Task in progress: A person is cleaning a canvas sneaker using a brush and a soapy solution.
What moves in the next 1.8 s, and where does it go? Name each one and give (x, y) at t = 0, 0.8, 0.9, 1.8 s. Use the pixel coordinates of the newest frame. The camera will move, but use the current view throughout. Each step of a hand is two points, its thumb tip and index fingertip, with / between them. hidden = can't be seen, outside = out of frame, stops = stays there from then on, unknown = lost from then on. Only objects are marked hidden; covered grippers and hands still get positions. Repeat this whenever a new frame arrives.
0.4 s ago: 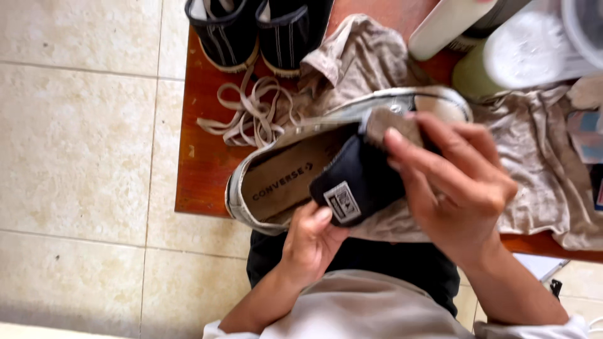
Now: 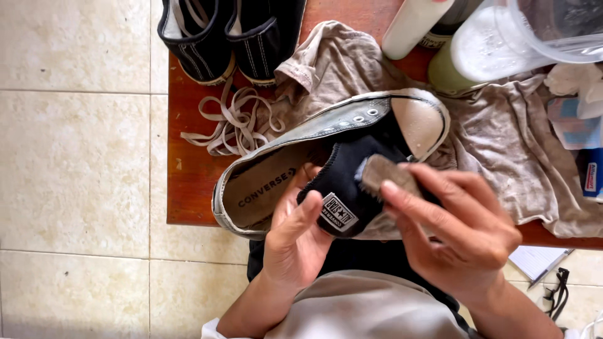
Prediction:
small wooden scrub brush: (391, 181) (403, 124) (408, 147) (390, 172)
left hand: (318, 196)/(319, 171) (321, 198)/(311, 189) (315, 192)/(309, 184) (312, 191)/(310, 178)
right hand: (393, 192)/(390, 186) (402, 140)/(400, 130) (405, 159)/(407, 144) (381, 190)/(388, 177)

